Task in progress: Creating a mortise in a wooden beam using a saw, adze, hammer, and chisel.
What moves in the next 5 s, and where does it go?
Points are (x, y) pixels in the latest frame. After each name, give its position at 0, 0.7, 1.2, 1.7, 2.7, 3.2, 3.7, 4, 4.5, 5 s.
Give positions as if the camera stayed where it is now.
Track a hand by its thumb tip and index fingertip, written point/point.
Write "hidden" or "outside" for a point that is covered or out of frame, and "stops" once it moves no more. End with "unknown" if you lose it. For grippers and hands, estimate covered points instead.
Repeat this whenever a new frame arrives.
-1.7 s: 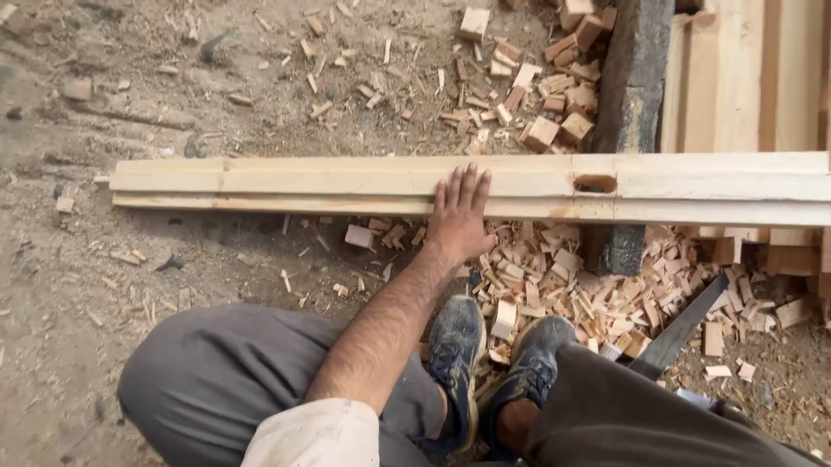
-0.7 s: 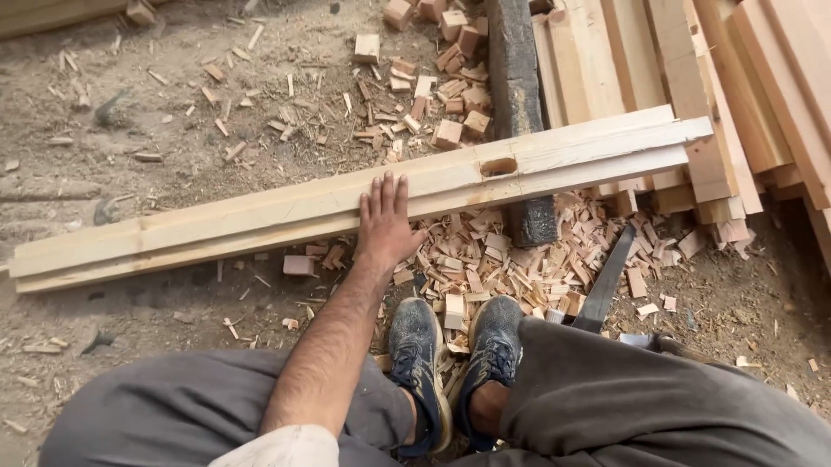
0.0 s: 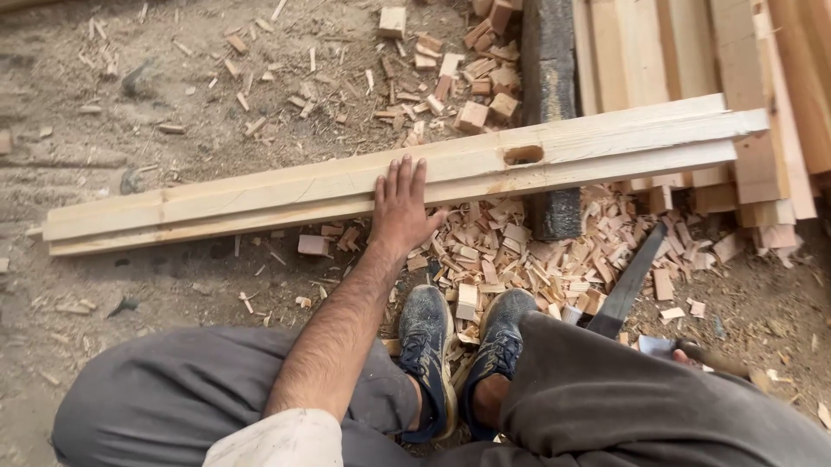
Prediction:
long pale wooden beam with mortise: (422, 176) (416, 200) (412, 203) (406, 204) (412, 199) (411, 202) (410, 204) (408, 203) (411, 204) (415, 200)
adze hammer with wooden handle: (695, 355) (715, 327) (632, 136) (589, 231) (547, 288) (583, 226) (563, 173) (665, 76) (585, 259) (599, 327)
left hand: (446, 215)/(418, 161) (431, 179)/(409, 166) (432, 181)/(414, 169) (429, 184)/(411, 170) (435, 174)/(416, 160) (430, 179)/(411, 166) (424, 178)/(407, 164) (426, 182)/(410, 170) (429, 184)/(411, 168) (422, 180)/(408, 168)
right hand: (779, 396)/(723, 377) (704, 327)/(703, 321) (618, 191)/(624, 204) (619, 264)/(631, 265) (550, 311)/(558, 309) (591, 266)/(598, 279) (602, 196)/(615, 199) (630, 120)/(645, 120) (611, 302)/(626, 302) (596, 344)/(582, 358)

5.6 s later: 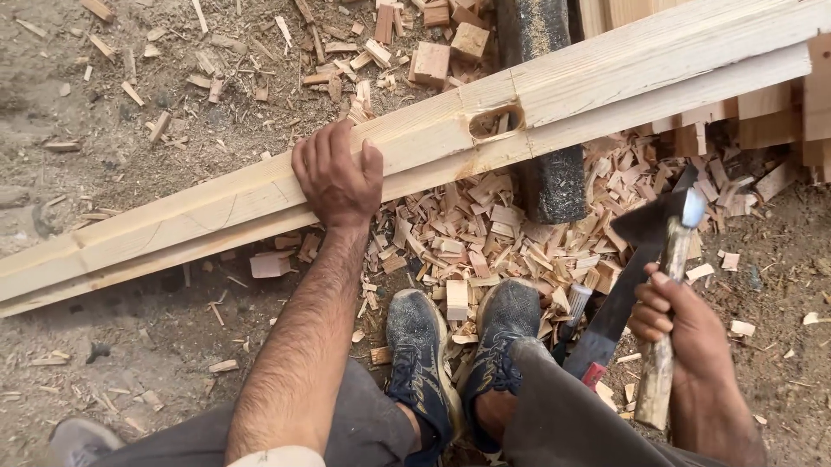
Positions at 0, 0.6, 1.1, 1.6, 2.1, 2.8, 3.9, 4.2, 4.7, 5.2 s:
long pale wooden beam with mortise: (364, 169) (385, 164) (450, 178) (451, 165) (452, 160) (446, 163) (440, 167) (438, 174) (438, 170) (426, 176)
adze hammer with wooden handle: (669, 279) (743, 263) outside outside outside outside outside outside outside outside
left hand: (363, 139)/(344, 122) (382, 145)/(360, 163) (454, 189)/(392, 170) (449, 178)/(387, 164) (450, 179)/(386, 154) (444, 174)/(384, 156) (444, 181)/(381, 159) (445, 182)/(381, 158) (442, 180)/(380, 157) (430, 154)/(382, 146)
right hand: (663, 276)/(651, 273) (650, 294)/(637, 293) (618, 270)/(593, 272) (669, 255)/(635, 251) (579, 248)/(560, 261) (583, 248)/(556, 264) (576, 251)/(552, 274) (573, 261)/(551, 270) (574, 255)/(549, 262) (731, 282)/(710, 278)

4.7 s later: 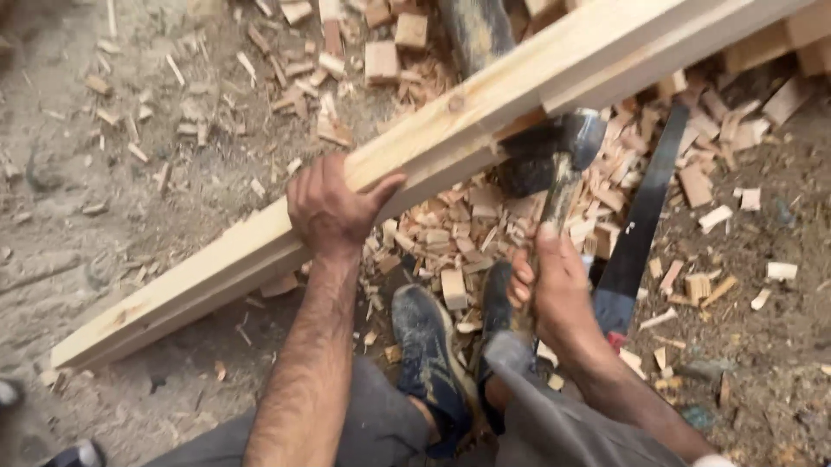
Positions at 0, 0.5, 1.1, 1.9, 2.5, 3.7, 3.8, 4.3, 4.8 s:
long pale wooden beam with mortise: (400, 166) (392, 174) (391, 177) (399, 169) (390, 175) (383, 182) (385, 179) (394, 177) (396, 174)
adze hammer with wooden handle: (556, 201) (746, 227) (783, 228) (675, 201) stops
chisel with gray handle: hidden (579, 304) (579, 304) (599, 290) (614, 278) (667, 220) (658, 227) (635, 69) (713, 42)
left hand: (399, 178)/(347, 165) (383, 154)/(349, 152) (372, 129)/(365, 148) (377, 143)/(372, 144) (372, 144)/(367, 144) (370, 148)/(369, 157) (369, 150)/(370, 156) (367, 153)/(364, 147) (367, 151)/(364, 152)
right hand: (548, 229)/(526, 239) (744, 229)/(720, 227) (803, 261)/(757, 266) (575, 266)/(608, 283) (598, 248)/(622, 268) (707, 191)/(659, 181) (717, 175)/(646, 182) outside outside

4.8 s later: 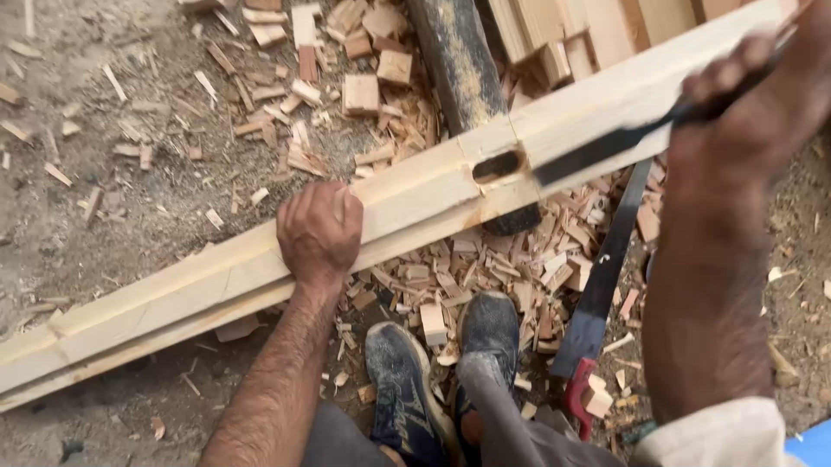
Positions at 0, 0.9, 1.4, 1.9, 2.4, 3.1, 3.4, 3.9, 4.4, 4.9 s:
chisel with gray handle: (669, 119) (637, 107) (589, 124) (594, 125) (669, 101) (638, 107) (643, 105) (608, 115) (610, 169) (565, 58)
right hand: (787, 41)/(751, 23) (666, 41)/(635, 60) (695, 31)/(663, 56) (708, 47)/(664, 61) (714, 55)/(673, 73) (706, 45)/(677, 57) (726, 50)/(684, 75) (732, 48)/(675, 61) (719, 124)/(673, 142) (620, 8)/(598, 44)

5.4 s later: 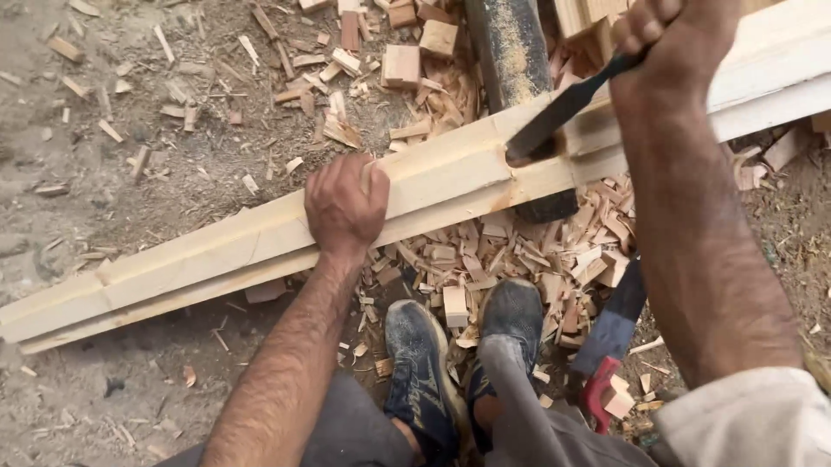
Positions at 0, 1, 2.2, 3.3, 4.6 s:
long pale wooden beam with mortise: (403, 195) (402, 194) (370, 215) stops
adze hammer with wooden handle: (818, 370) (818, 370) (818, 370) (744, 338) (739, 343)
chisel with gray handle: (610, 70) (665, 111) (709, 272) (644, 188) (643, 157)
left hand: (371, 167)/(367, 162) (369, 165)/(366, 164) (818, 313)/(781, 254) (749, 205)/(710, 147) (728, 159)/(685, 104)
right hand: outside (804, 20)/(729, 58) outside (760, 306)/(736, 293) (763, 312)/(733, 293)

